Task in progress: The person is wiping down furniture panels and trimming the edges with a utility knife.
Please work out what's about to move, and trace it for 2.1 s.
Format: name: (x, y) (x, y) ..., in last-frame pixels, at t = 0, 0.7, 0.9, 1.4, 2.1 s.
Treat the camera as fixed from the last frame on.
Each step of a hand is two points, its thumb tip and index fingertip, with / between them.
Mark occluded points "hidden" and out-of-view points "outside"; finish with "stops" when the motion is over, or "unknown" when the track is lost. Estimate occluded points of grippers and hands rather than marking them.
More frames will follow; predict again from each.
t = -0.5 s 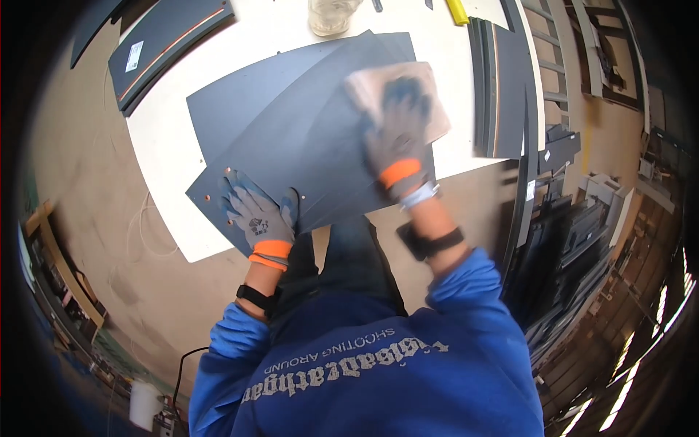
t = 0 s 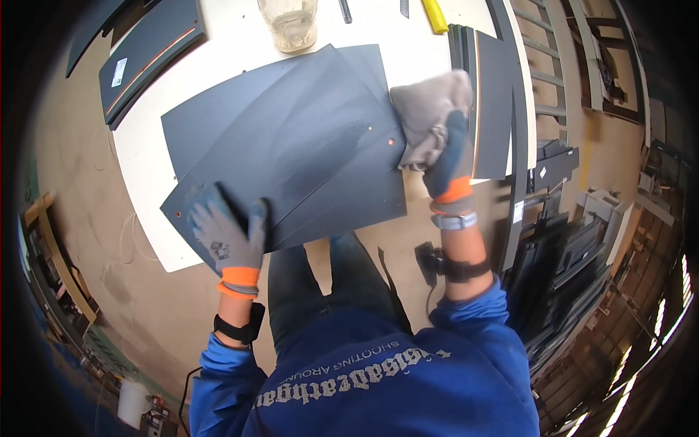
pale pink wiping cloth: (429, 115) (332, 89) (347, 107) (327, 86) (322, 81)
dark gray panel with drilled holes: (287, 162) (288, 171) (285, 168) (281, 174) (278, 176)
left hand: (264, 202)/(215, 179) (324, 198)/(284, 143) (325, 203)/(286, 147) (326, 205)/(298, 158) (331, 205)/(299, 157)
right hand: (439, 120)/(432, 111) (313, 127)/(325, 81) (324, 137)/(334, 90) (292, 131)/(296, 87) (294, 104)/(295, 74)

